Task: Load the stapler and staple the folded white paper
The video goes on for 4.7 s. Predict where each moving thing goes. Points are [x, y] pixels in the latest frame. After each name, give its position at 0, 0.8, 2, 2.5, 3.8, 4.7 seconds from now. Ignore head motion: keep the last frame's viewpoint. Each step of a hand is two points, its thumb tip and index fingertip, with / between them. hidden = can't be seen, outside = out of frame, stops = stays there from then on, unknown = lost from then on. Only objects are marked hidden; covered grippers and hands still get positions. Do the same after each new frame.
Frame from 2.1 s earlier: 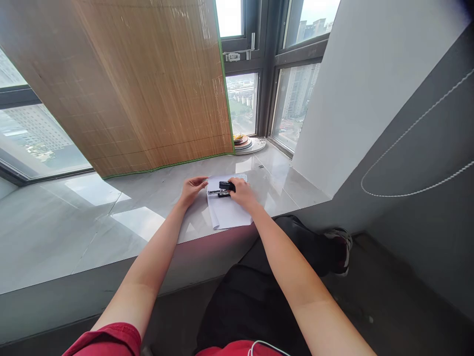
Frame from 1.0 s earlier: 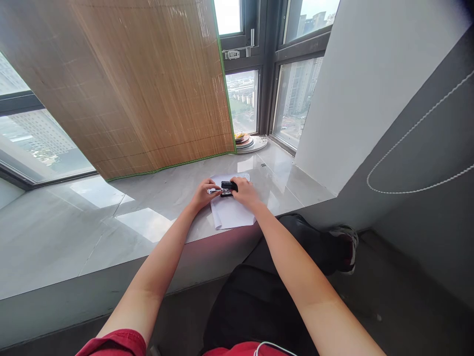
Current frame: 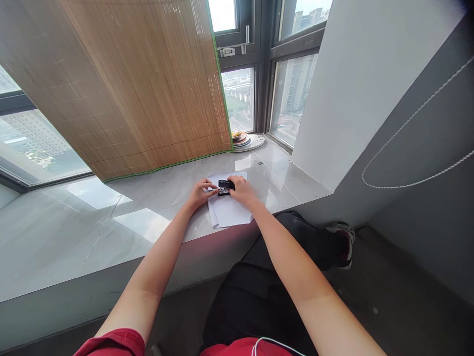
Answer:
black stapler: [225, 187] [226, 187] [227, 180] [263, 172] [248, 177] [245, 180]
folded white paper: [230, 203] [230, 203] [230, 203] [232, 201] [247, 213] [247, 215]
left hand: [220, 190]/[218, 189] [216, 192]/[214, 190] [217, 187]/[214, 177] [226, 180]/[229, 178] [226, 180]/[232, 181] [226, 182]/[232, 182]
right hand: [231, 189]/[226, 184] [231, 189]/[226, 184] [233, 181]/[227, 175] [265, 173]/[261, 166] [245, 176]/[237, 172] [242, 179]/[236, 177]

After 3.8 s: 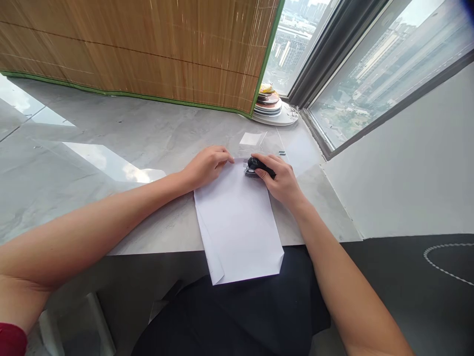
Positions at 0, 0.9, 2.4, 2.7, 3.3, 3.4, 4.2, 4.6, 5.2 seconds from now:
black stapler: [258, 168] [252, 171] [276, 157] [231, 178] [235, 174] [234, 174] [283, 184] stops
folded white paper: [237, 220] [236, 221] [231, 198] [232, 197] [231, 195] [231, 196] [277, 201] stops
left hand: [225, 162]/[233, 166] [223, 164]/[232, 167] [224, 163]/[232, 158] [219, 157]/[230, 153] [212, 158]/[222, 160] [211, 159]/[222, 161] [194, 145]/[196, 149] [150, 120]/[140, 127] [117, 102]/[109, 119]
right hand: [257, 168]/[249, 156] [251, 172]/[242, 163] [277, 164]/[279, 154] [237, 186]/[234, 176] [236, 184]/[238, 171] [236, 184]/[239, 173] [312, 177]/[310, 182] [314, 183]/[324, 189] [282, 163]/[278, 153]

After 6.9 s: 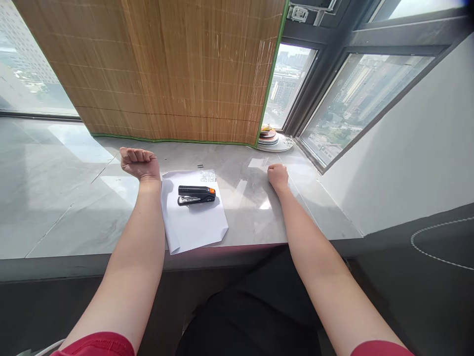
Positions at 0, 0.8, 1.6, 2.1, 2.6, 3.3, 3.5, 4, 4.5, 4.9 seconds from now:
black stapler: [197, 195] [218, 192] [246, 190] [245, 193] [246, 192] [242, 190] [242, 188] [231, 185] [233, 185] [238, 183]
folded white paper: [194, 210] [218, 208] [244, 204] stops
left hand: [128, 144]/[127, 158] [146, 140]/[145, 156] [226, 199]/[226, 187] [227, 202]/[226, 189] [228, 204]/[225, 183] [226, 205]/[227, 186] [229, 191]/[227, 174] [208, 168]/[223, 170] [214, 171]/[222, 174] [216, 175]/[224, 171]
right hand: [271, 172]/[265, 175] [226, 200]/[227, 197] [251, 194]/[247, 184] [270, 194]/[263, 180] [268, 201]/[259, 187] [244, 196]/[243, 187] [243, 191]/[245, 185] [234, 193]/[227, 192] [233, 195]/[223, 192] [247, 188]/[237, 185]

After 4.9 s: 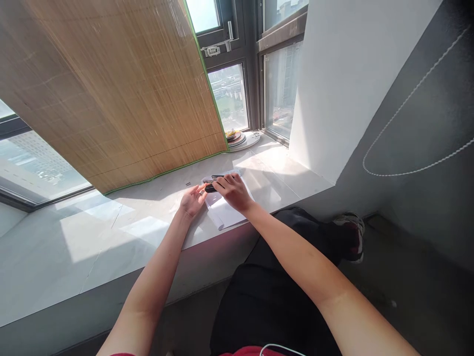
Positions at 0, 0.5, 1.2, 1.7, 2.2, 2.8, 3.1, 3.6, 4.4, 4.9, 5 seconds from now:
black stapler: [216, 184] [222, 191] [226, 193] [226, 193] [226, 193] [226, 193] [226, 193] [224, 193] [223, 194] [224, 194] [225, 190]
small strip of staples: [188, 183] [188, 183] [188, 183] hidden hidden [190, 187] [200, 187] [203, 184] [205, 184] hidden hidden
small strip of staples: hidden hidden hidden [226, 171] [250, 155] stops
left hand: [199, 185]/[205, 180] [195, 180]/[193, 175] [205, 191]/[201, 186] [189, 175]/[193, 180] [190, 186]/[193, 185] [189, 187]/[189, 188] [197, 180]/[196, 181] [205, 181]/[209, 178] [203, 179]/[206, 179] [208, 185]/[207, 180] [211, 188]/[210, 180]
right hand: [221, 185]/[213, 186] [224, 195]/[222, 187] [209, 196]/[197, 192] [227, 173]/[226, 172] [251, 158]/[251, 159] [258, 161]/[258, 165] [247, 170]/[250, 174] [225, 194]/[225, 190] [225, 195]/[226, 193] [226, 194]/[226, 191] [227, 192]/[226, 188]

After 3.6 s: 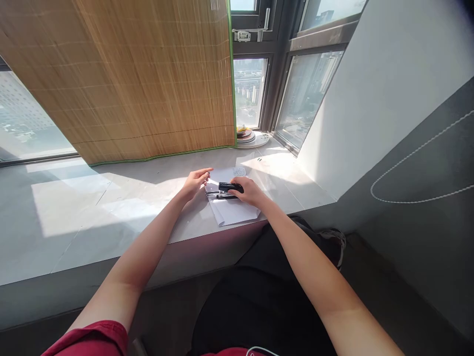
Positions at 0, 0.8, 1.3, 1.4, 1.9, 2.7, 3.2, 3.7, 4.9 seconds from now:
black stapler: [230, 190] [228, 190] [229, 190] [231, 187] [233, 185] [236, 188] [249, 175] [259, 169] [242, 170]
left hand: [211, 173]/[214, 171] [210, 171]/[212, 171] [216, 178]/[214, 172] [218, 182]/[217, 174] [223, 189]/[222, 182] [224, 193]/[224, 180] [219, 176]/[219, 174] stops
right hand: [230, 191]/[230, 187] [229, 191]/[230, 189] [230, 191]/[230, 188] [232, 188]/[231, 185] [234, 186]/[233, 181] [236, 188]/[234, 182] [250, 175]/[248, 169] [261, 168]/[259, 164] [244, 169]/[235, 167]

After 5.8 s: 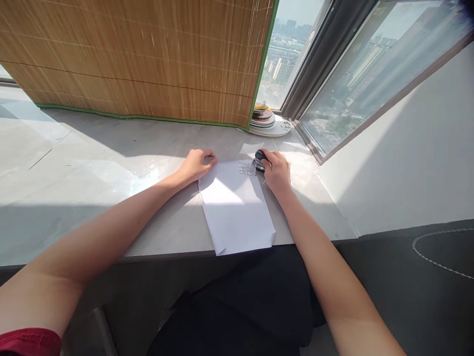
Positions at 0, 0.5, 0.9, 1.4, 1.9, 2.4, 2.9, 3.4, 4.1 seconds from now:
black stapler: [261, 161] [267, 156] [229, 179] [231, 182] [231, 182] [234, 181] [283, 185] [278, 186] [278, 186]
folded white paper: [235, 206] [233, 203] [232, 204] [230, 203] [230, 203] [234, 200] [282, 204] [280, 202] [270, 205]
left hand: [215, 161]/[217, 162] [214, 163]/[215, 159] [213, 163]/[214, 160] [182, 138]/[175, 147] [181, 144]/[173, 148] [184, 146]/[175, 148] stops
right hand: [264, 159]/[258, 151] [268, 161]/[268, 154] [230, 186]/[231, 180] [284, 174]/[284, 184] [264, 166]/[261, 179] [239, 192]/[240, 186] [300, 183]/[296, 182] [307, 181]/[316, 195] [256, 165]/[256, 160]

